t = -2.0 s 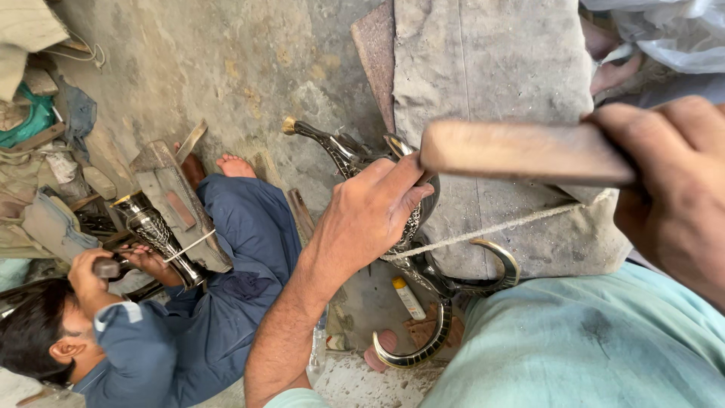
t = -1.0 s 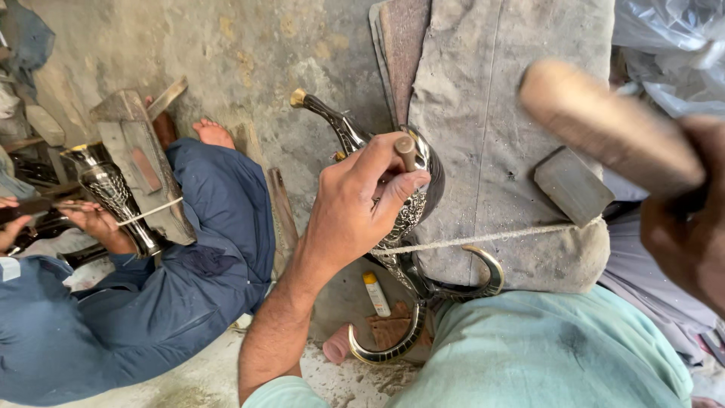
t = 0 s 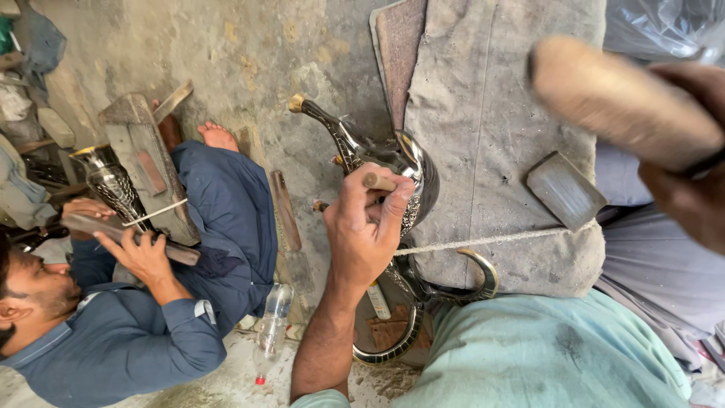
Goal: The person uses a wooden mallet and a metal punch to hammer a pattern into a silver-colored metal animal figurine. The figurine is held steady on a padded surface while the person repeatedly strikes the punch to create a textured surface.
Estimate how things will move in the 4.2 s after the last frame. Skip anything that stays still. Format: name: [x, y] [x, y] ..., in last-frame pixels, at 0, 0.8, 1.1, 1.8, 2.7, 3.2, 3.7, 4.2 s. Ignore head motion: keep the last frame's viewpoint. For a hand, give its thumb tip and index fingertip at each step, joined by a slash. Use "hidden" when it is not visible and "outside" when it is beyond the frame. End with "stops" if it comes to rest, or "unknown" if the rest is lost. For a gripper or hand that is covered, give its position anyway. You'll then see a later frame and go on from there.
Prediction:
wooden mallet stick: [634, 108] [501, 132] [533, 77] [517, 130] [514, 73] [539, 77] [566, 82] [597, 88]
metal punch: [382, 182] [392, 184] [396, 184] hidden [394, 169] [345, 167] [382, 159] [424, 140]
left hand: [404, 187]/[385, 164] [410, 187]/[394, 167] [416, 187]/[400, 166] [419, 187]/[407, 159] [413, 177]/[396, 161] [365, 169]/[352, 152] [411, 176]/[392, 156] [438, 166]/[420, 120]
right hand: [640, 167]/[633, 101] [588, 121]/[573, 65] [584, 120]/[573, 61] [610, 124]/[570, 56] [638, 94]/[598, 24] unknown

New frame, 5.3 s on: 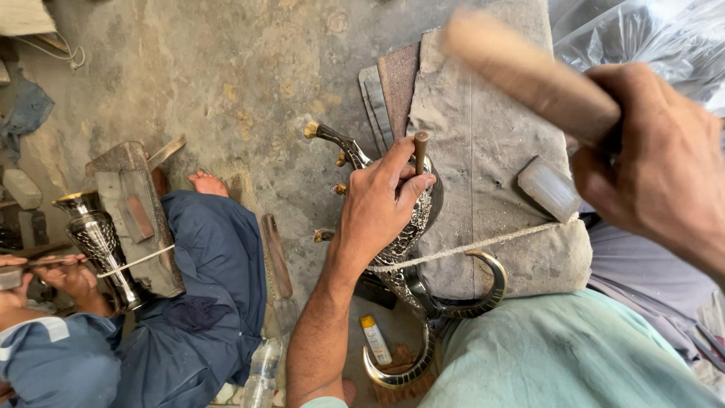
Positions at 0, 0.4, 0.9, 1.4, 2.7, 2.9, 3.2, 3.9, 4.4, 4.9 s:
wooden mallet stick: [544, 86] [547, 94] [523, 121] [551, 57] [369, 61] [388, 93] [420, 101] [423, 73] [404, 66] [409, 78]
metal punch: [420, 155] [421, 155] [425, 154] [408, 152] [374, 174] [380, 171] [387, 171] [392, 163] [388, 161] [386, 157]
left hand: [433, 179]/[416, 148] [431, 180]/[417, 144] [436, 180]/[421, 142] [426, 174]/[410, 150] [390, 177]/[385, 165] [393, 176]/[394, 171] [397, 173]/[394, 164] [404, 170]/[395, 149] [400, 169]/[397, 149] [398, 167]/[394, 144]
right hand: [588, 139]/[588, 82] [595, 152]/[594, 93] [604, 150]/[589, 97] [582, 134]/[586, 66] [465, 63]/[415, 41] [457, 60]/[398, 53] [489, 57]/[422, 42] [503, 37]/[430, 22] [496, 49]/[431, 21] [500, 60]/[425, 29]

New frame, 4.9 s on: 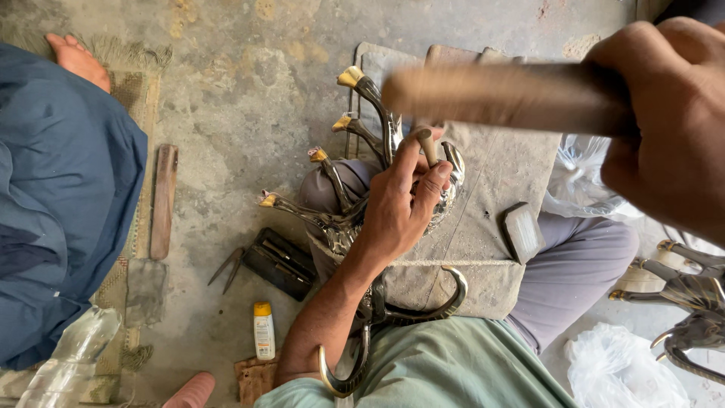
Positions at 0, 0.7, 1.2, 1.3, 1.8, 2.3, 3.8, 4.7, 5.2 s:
wooden mallet stick: [527, 97] [425, 85] [463, 84] [463, 58] [500, 101] [418, 101] [452, 107] [417, 147] [368, 185]
metal punch: [429, 151] [396, 171] [411, 162] [418, 166] [395, 175] [393, 173] [403, 164] [380, 195] [381, 186]
left hand: [444, 167]/[441, 143] [422, 172]/[409, 175] [434, 170]/[426, 170] [437, 172]/[429, 172] [419, 176]/[404, 163] [419, 174]/[410, 177] [420, 168]/[414, 164] [407, 188]/[396, 181] [415, 193]/[411, 189]
right hand: [623, 134]/[600, 72] [534, 75]/[509, 39] [559, 74]/[506, 32] [576, 78]/[519, 30] [598, 84]/[546, 52] [502, 75]/[474, 57] [537, 77]/[501, 51] [513, 115]/[472, 86] [457, 134]/[458, 105]

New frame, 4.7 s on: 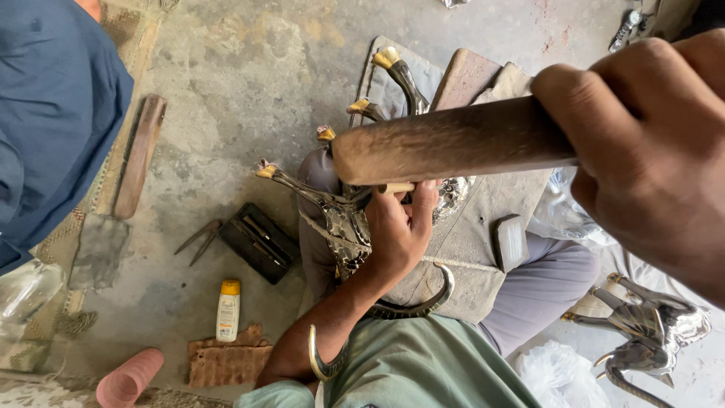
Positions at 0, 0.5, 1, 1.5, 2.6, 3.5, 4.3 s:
wooden mallet stick: [470, 142] [419, 173] [546, 190] [496, 224] [538, 193] [533, 214] [496, 215]
metal punch: [399, 187] [403, 178] [407, 168] [495, 182] [487, 188] [486, 199] [469, 188]
left hand: [428, 184]/[417, 175] [433, 191]/[428, 186] [428, 183]/[412, 155] [489, 207]/[504, 169] [477, 211]/[492, 181] [477, 216]/[494, 189] [470, 206]/[476, 179]
right hand: [577, 125]/[551, 88] [525, 134]/[531, 105] [560, 241]/[582, 205] [523, 263]/[530, 221] [554, 240]/[560, 201] [560, 239]/[567, 205] [524, 240]/[526, 205]

